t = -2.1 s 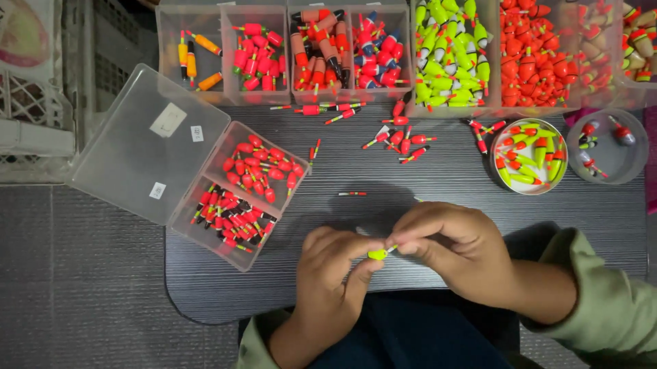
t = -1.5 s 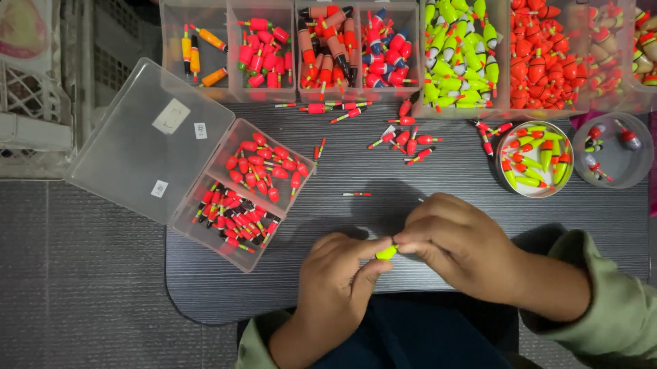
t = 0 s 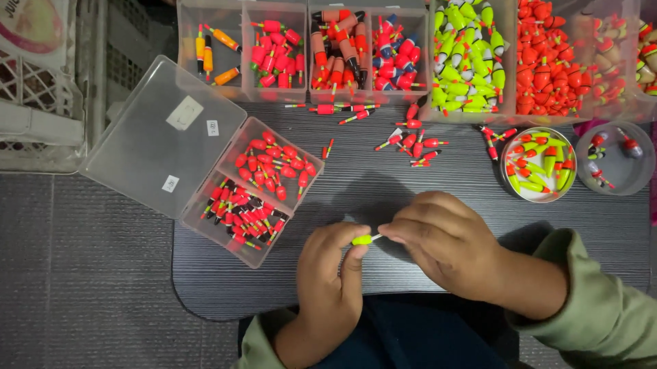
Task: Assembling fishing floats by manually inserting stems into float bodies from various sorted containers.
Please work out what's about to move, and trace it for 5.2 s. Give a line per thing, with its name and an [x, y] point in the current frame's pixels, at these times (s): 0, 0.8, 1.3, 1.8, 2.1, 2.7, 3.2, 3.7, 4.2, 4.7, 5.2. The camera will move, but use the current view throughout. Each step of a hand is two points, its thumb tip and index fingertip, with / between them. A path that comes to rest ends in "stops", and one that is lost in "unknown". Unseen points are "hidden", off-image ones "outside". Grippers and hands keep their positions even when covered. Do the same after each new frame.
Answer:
neon yellow float body: [361, 240] [380, 242] [377, 247] [368, 240] [368, 241] [362, 239] [361, 241] [370, 240] [382, 238] [388, 242] [395, 246]
red and white float stem: [379, 236] hidden hidden [390, 230] [390, 231] [385, 231] [378, 232] [414, 207] [394, 216] stops
short white-ended float stem: hidden hidden hidden hidden hidden hidden hidden hidden [419, 217] [403, 241] [409, 243]
red float with striped stem: [324, 109] [324, 109] [324, 109] [324, 109] [330, 136] [352, 107] stops
left hand: [365, 249]/[367, 230] [380, 253]/[380, 240] [381, 254]/[382, 240] [373, 251]/[373, 233] [375, 250]/[374, 233] [370, 251]/[367, 231] [368, 251]/[366, 231] [371, 253]/[374, 234] [383, 252]/[386, 229] [391, 252]/[392, 232] [398, 257]/[397, 238]
right hand: [398, 236]/[385, 224] [402, 246]/[391, 238] [400, 252]/[393, 242] [359, 153]/[335, 118] [368, 140]/[352, 108] [360, 137]/[359, 127] [406, 205]/[383, 198] [423, 218]/[418, 206] [434, 228]/[423, 216] [418, 247]/[436, 238] [416, 250]/[411, 234]

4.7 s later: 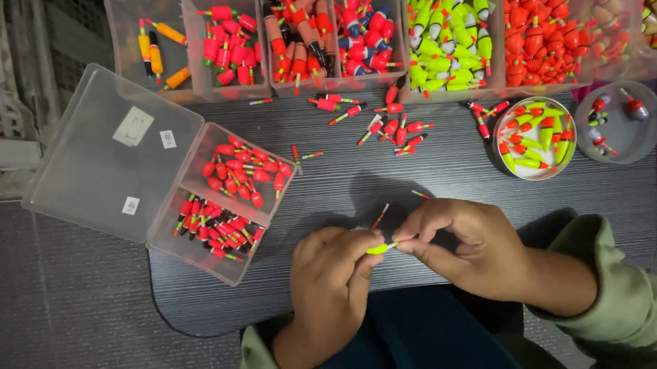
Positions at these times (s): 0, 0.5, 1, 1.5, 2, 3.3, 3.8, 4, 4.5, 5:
red oval float: [401, 136] [401, 136] [401, 136] [401, 136] [401, 136] [384, 254] [380, 233] [381, 233] [375, 209] hidden
left hand: [381, 258]/[381, 237] [389, 263]/[386, 243] [386, 262]/[382, 246] [384, 268]/[379, 238] [381, 263]/[377, 240] [399, 277]/[393, 261] [404, 267]/[398, 247] [407, 270]/[403, 247] [391, 262]/[377, 239] [371, 268]/[370, 259]
right hand: [410, 250]/[428, 240] [408, 253]/[401, 236] [405, 249]/[401, 254] [406, 256]/[405, 260] [408, 253]/[397, 245] [415, 266]/[405, 260] [404, 248]/[397, 238] [405, 247]/[398, 238] [398, 232]/[395, 218] [408, 148]/[399, 123]

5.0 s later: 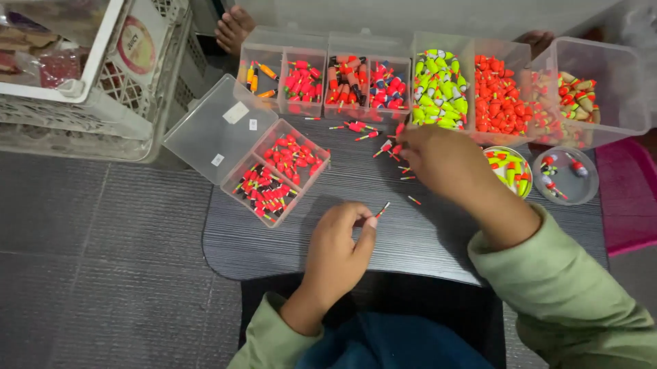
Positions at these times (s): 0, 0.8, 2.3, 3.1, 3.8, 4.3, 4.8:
red oval float with pale stem: [386, 147] [383, 225] hidden hidden hidden hidden hidden
red oval float: [396, 150] hidden [379, 224] hidden hidden hidden hidden
red oval float: [410, 157] [410, 157] [410, 157] [407, 161] [386, 207] stops
left hand: [372, 220]/[372, 216] [378, 226]/[378, 217] [376, 221]/[379, 225] [324, 173]/[322, 167] [394, 207]/[388, 200] [391, 205]/[386, 200] [391, 203]/[390, 192]
right hand: [404, 157]/[401, 144] [389, 231]/[390, 218] [384, 227]/[383, 216] [414, 164]/[415, 145] [398, 212]/[388, 205] [399, 208]/[392, 204] [400, 206]/[394, 201]

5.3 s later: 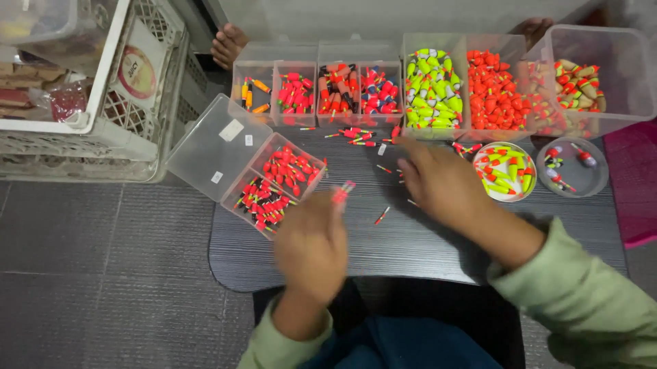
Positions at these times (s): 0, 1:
red oval float: [393, 141] [393, 218]
left hand: [338, 202]/[336, 190] [388, 220]/[389, 217]
right hand: [403, 167]/[401, 148] [397, 227]/[398, 206]

